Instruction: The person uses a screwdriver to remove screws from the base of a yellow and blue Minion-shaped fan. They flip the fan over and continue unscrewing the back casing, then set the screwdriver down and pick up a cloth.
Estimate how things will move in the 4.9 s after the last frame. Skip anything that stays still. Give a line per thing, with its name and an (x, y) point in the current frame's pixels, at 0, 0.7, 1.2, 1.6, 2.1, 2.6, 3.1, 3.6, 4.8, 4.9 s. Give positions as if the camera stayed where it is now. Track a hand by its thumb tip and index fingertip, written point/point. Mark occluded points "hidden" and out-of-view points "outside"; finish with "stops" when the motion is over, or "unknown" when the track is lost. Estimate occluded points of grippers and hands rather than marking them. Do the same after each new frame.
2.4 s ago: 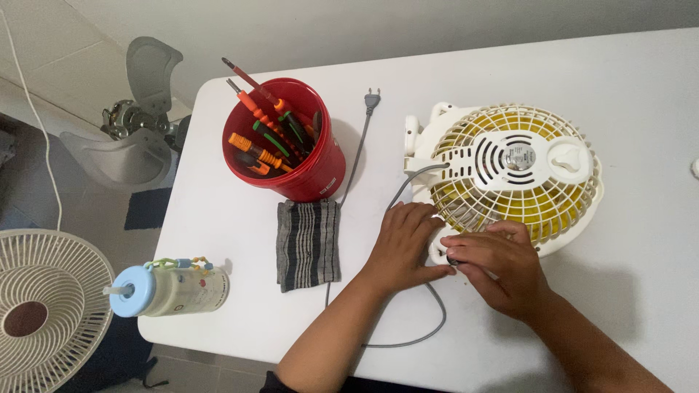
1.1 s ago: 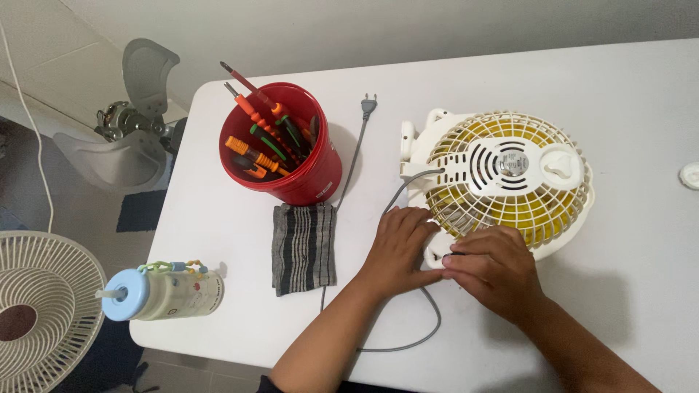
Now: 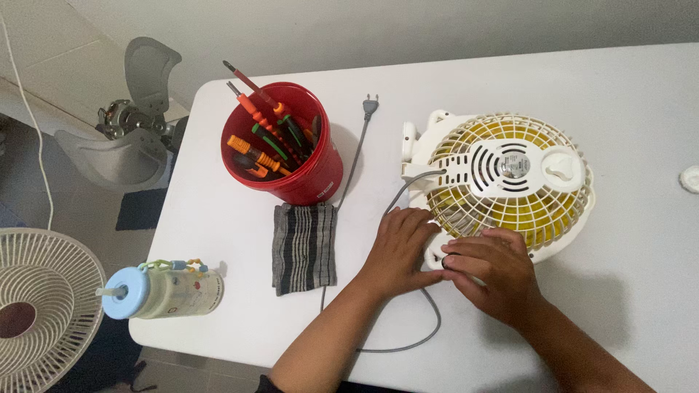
black and yellow screwdriver: (448, 260) (446, 262) (447, 264) (451, 266) (452, 261) (453, 262) (452, 263) (451, 261) (462, 256) (461, 259)
right hand: (444, 277)/(454, 260) (447, 280)/(453, 263) (447, 281)/(452, 262) (456, 282)/(457, 269) (450, 277)/(453, 261) (455, 276)/(462, 253) (448, 283)/(455, 262) (450, 278)/(456, 257) (464, 266)/(471, 245) (459, 271)/(470, 250)

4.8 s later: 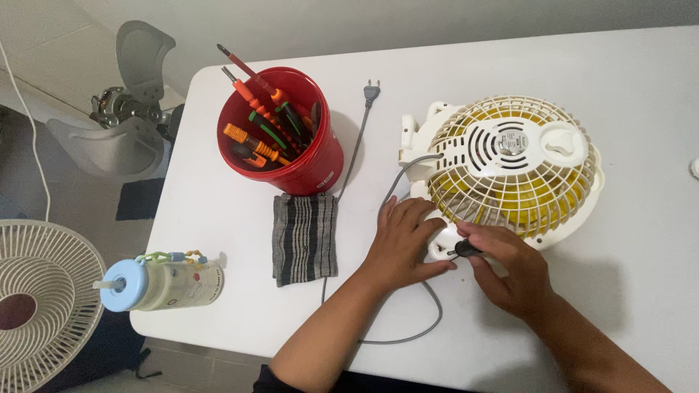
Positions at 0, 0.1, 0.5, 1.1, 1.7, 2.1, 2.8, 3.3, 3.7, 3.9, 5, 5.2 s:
white and yellow fan: (508, 167) (509, 168) (508, 171) (504, 173) (505, 173) (492, 176) stops
black and yellow screwdriver: (465, 249) (465, 251) (466, 256) (473, 263) (478, 257) (501, 236) (519, 239) (515, 240) (557, 228) (516, 242) (484, 233) (483, 235)
small metal screw: hidden hidden hidden hidden (450, 260) (434, 235) (434, 244) (435, 247) (404, 227) (397, 215) (287, 236) hidden
left hand: (452, 270)/(443, 223) (451, 268)/(441, 228) (449, 265)/(450, 253) (448, 262)/(447, 253) (447, 259)/(446, 249) (432, 241)/(429, 232) (429, 250)/(427, 244) (435, 252)/(428, 244) (401, 229)/(398, 223) (395, 220)/(393, 213) (285, 241)/(283, 237) (289, 243)/(290, 238)
right hand: (467, 259)/(475, 238) (462, 264)/(474, 242) (466, 269)/(475, 254) (477, 273)/(472, 267) (486, 264)/(502, 252) (514, 242)/(547, 228) (546, 254)/(572, 240) (543, 252)/(569, 236) (583, 242)/(602, 231) (543, 249)/(563, 235) (500, 236)/(525, 221) (499, 238)/(524, 224)

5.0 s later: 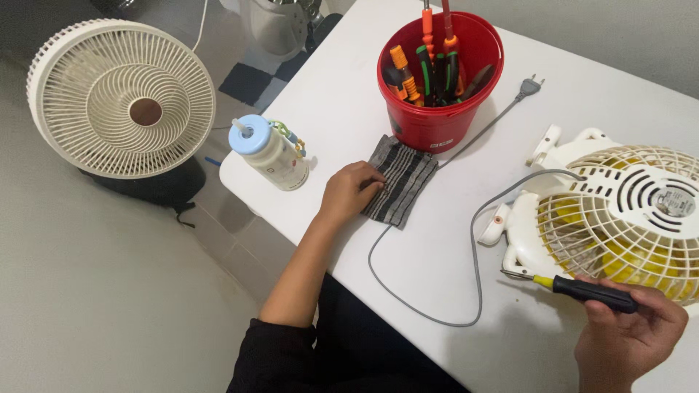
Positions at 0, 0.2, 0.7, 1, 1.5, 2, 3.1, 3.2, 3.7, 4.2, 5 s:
white and yellow fan: (625, 226) (625, 226) (625, 226) (651, 237) (641, 246) (662, 241) (656, 243) (659, 243) (650, 235) (642, 235) (644, 234)
black and yellow screwdriver: (575, 288) (571, 290) (578, 297) (670, 332) outside outside (617, 309) (610, 308) (608, 310) (617, 306) (607, 308)
left hand: (379, 185)/(380, 181) (381, 189)/(385, 186) (402, 205)/(414, 187) (521, 297)/(557, 274) (527, 280)/(576, 253) (543, 299)/(584, 246) (542, 289)/(579, 236) (541, 290)/(578, 234) (540, 288)/(576, 233) (534, 288)/(571, 231) (530, 264)/(574, 235)
right hand: (592, 300)/(630, 303) (590, 302)/(627, 304) (598, 312)/(638, 315) outside outside outside (587, 311)/(645, 312) (574, 310)/(633, 309) (578, 293)/(616, 311) (588, 296)/(635, 326) (583, 305)/(620, 306)

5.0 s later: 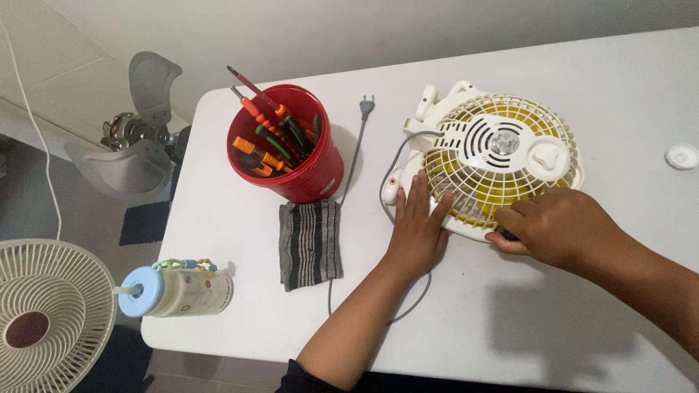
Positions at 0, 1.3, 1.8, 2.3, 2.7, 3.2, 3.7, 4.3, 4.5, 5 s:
right hand: (492, 242)/(514, 225) (491, 255)/(505, 236) (498, 256)/(511, 238) (509, 252)/(515, 227) (503, 250)/(515, 227) (502, 249)/(514, 230) (506, 247)/(519, 227) (510, 246)/(518, 226) (505, 252)/(522, 228) (497, 253)/(512, 224)

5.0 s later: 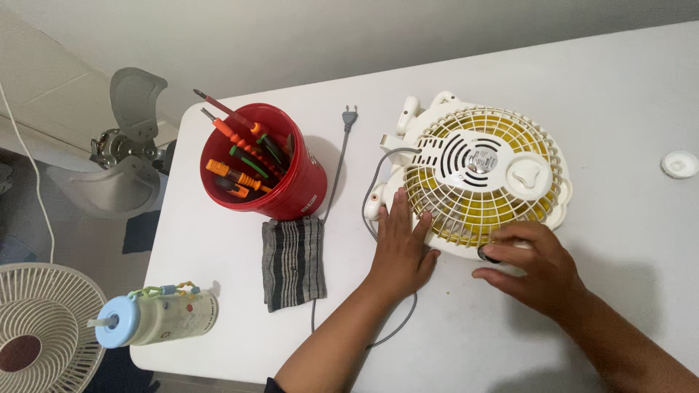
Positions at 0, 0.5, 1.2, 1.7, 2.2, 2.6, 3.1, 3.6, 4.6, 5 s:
left hand: (435, 251)/(432, 210) (438, 253)/(430, 211) (439, 254)/(430, 210) (439, 254)/(430, 210) (439, 254)/(431, 210) (440, 255)/(431, 210) (443, 258)/(429, 210) (469, 286)/(480, 250) (462, 287)/(476, 251) (462, 287)/(475, 251)
right hand: (478, 273)/(490, 245) (475, 268)/(488, 245) (485, 267)/(490, 249) (485, 268)/(490, 248) (476, 273)/(487, 249) (490, 265)/(489, 247) (488, 266)/(494, 244) (493, 263)/(501, 241) (484, 261)/(498, 240) (483, 262)/(496, 245)

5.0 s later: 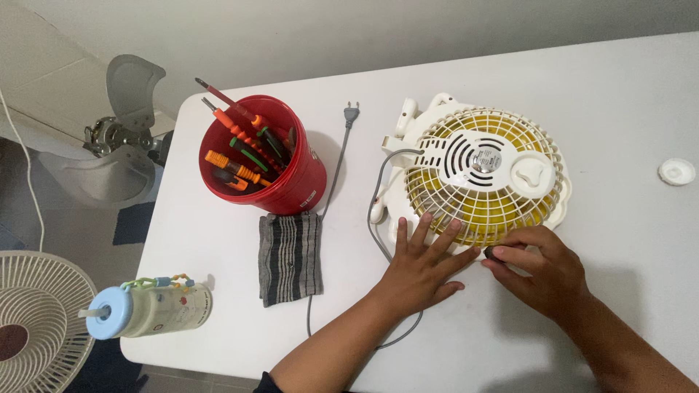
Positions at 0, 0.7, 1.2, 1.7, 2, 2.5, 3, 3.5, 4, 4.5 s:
black and yellow screwdriver: (493, 253) (494, 250) (508, 248) (504, 245) (503, 246) (501, 245) (496, 248) stops
right hand: (483, 264)/(497, 247) (486, 261)/(500, 245) (501, 257)/(525, 238) (499, 252)/(518, 236) (495, 253)/(515, 236) (496, 253)/(514, 237) (495, 259)/(504, 240) (495, 254)/(503, 238) (492, 255)/(502, 239) (499, 257)/(501, 242)

